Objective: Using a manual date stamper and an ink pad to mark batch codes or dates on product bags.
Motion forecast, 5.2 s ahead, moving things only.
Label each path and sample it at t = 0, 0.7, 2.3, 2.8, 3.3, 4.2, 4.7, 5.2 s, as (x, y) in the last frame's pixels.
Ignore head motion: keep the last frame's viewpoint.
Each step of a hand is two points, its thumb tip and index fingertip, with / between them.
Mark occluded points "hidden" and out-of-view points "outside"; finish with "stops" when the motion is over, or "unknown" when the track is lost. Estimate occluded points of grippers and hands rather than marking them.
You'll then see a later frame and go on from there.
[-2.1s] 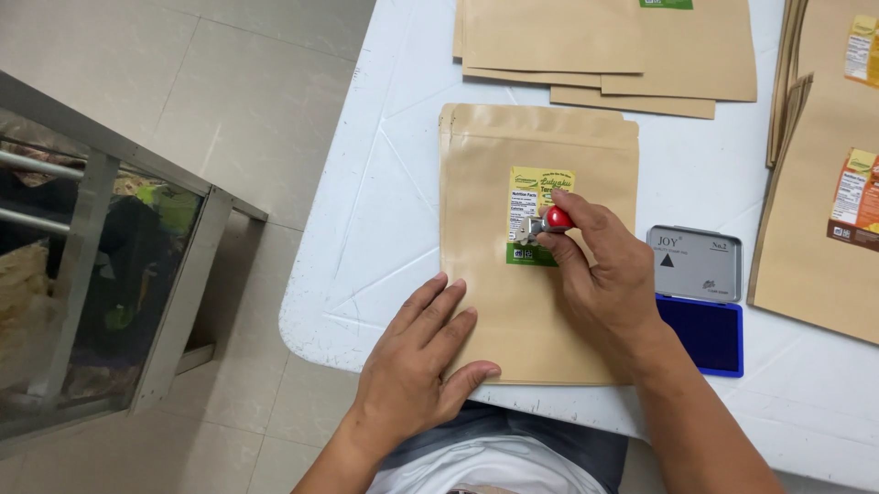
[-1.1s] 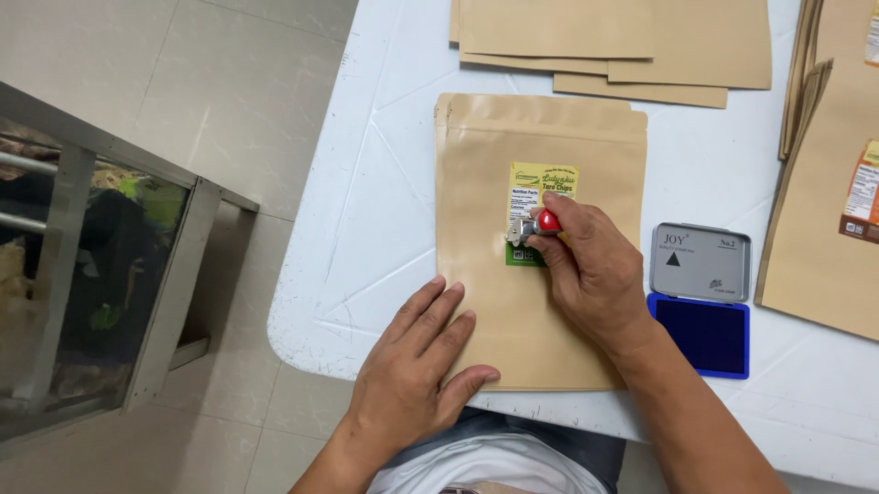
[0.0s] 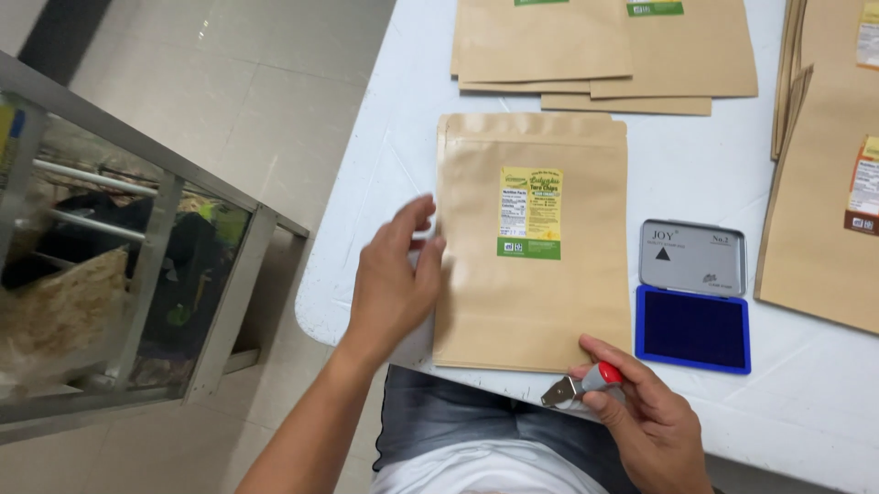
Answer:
date stamper with red-tipped handle: (582, 384) (588, 377) (616, 412) (642, 408) (664, 405) (721, 325) (535, 236) (505, 228)
kraft pouch with yellow-green label: (533, 240) (533, 240) (494, 145) outside (652, 41) stops
left hand: (435, 242)/(431, 199) (454, 138)/(478, 91) (418, 192)/(411, 185) outside (518, 65)/(518, 67) (433, 284)/(429, 258) (426, 285)/(429, 276) (428, 281)/(431, 267)
right hand: (587, 396)/(591, 342) (592, 389)/(596, 340) (628, 420)/(629, 368) unknown

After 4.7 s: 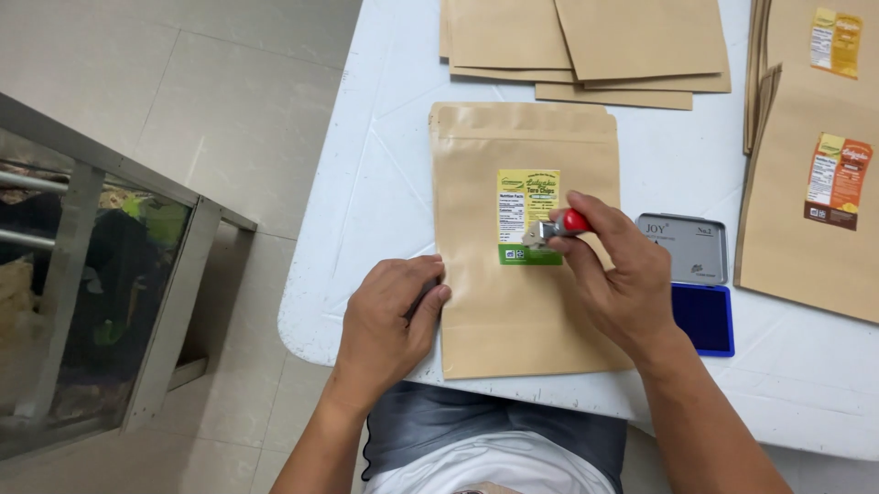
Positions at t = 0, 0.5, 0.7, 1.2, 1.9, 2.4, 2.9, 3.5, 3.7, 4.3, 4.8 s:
date stamper with red-tipped handle: (555, 229) (520, 220) (521, 220) (518, 221) (602, 234) (617, 384) (621, 391) (607, 395) (601, 400) (608, 404) (634, 425)
kraft pouch with yellow-green label: (530, 239) (530, 239) (530, 239) (530, 239) (530, 239) (530, 239) (534, 230) (524, 232) (512, 239) (506, 249) (489, 254)
left hand: (440, 285)/(442, 275) (443, 281)/(442, 265) (443, 280)/(443, 263) (440, 276)/(440, 260) (426, 310)/(427, 282) (496, 395)/(472, 304) (482, 362)/(457, 293) (443, 338)/(423, 296) (419, 333)/(397, 300) (421, 317)/(407, 302) (393, 315)/(377, 300)
right hand: (563, 239)/(574, 200) (530, 228)/(530, 189) (531, 228)/(531, 187) (525, 231)/(530, 193) (607, 242)/(626, 201) (625, 397)/(626, 343) (627, 405)/(630, 358) (615, 406)/(619, 347) (609, 411)/(610, 353) (620, 414)/(619, 363) (661, 435)/(644, 374)

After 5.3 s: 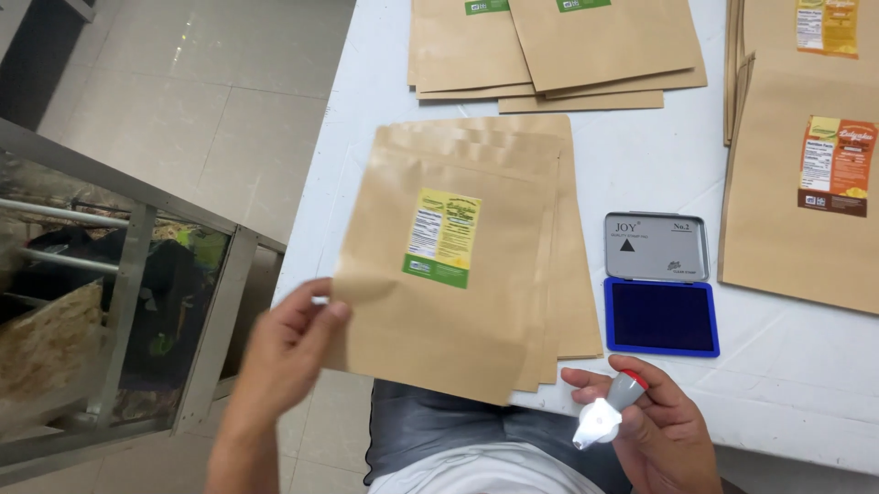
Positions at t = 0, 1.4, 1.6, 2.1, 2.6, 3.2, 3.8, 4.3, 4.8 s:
date stamper with red-tipped handle: (608, 409) hidden (700, 372) (692, 300) (561, 253) (466, 231) (461, 235) (460, 240) (592, 384)
kraft pouch with yellow-green label: (439, 263) (510, 43) stops
kraft pouch with yellow-green label: (544, 274) (544, 274) (544, 274) (486, 244) (479, 244) (492, 241) stops
left hand: (339, 306)/(351, 291) (431, 34)/(419, 35) (408, 112)/(407, 104) (388, 294)/(385, 269) (433, 308)/(377, 252) (434, 303)/(395, 270) (434, 301)/(395, 267) (446, 342)/(406, 281) (459, 400)/(431, 298)

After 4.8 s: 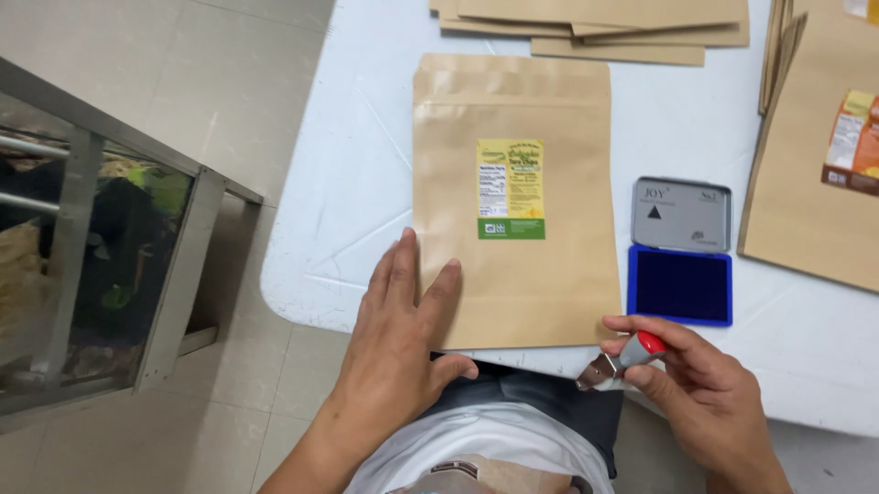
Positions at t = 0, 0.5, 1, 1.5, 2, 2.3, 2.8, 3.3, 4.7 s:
date stamper with red-tipped handle: (619, 361) (638, 391) (628, 378) (678, 402) (675, 394) (650, 397) (584, 405) (578, 403) (612, 354)
kraft pouch with yellow-green label: (514, 209) (508, 201) (506, 200) (515, 205) (517, 209) (511, 202) (512, 202) (512, 200) (503, 193)
left hand: (474, 373)/(453, 266) (496, 350)/(475, 278) (495, 349)/(469, 272) (503, 356)/(476, 278) (504, 364)/(480, 283) (502, 345)/(478, 280) (502, 342)/(475, 279) (501, 346)/(476, 278) (547, 346)/(514, 298)
right hand: (630, 371)/(626, 324) (646, 400)/(642, 346) (636, 387)/(638, 335) (706, 411)/(694, 349) (704, 402)/(689, 340) (673, 410)/(666, 349) (596, 414)/(597, 354) (590, 414)/(589, 356) (626, 366)/(632, 310)

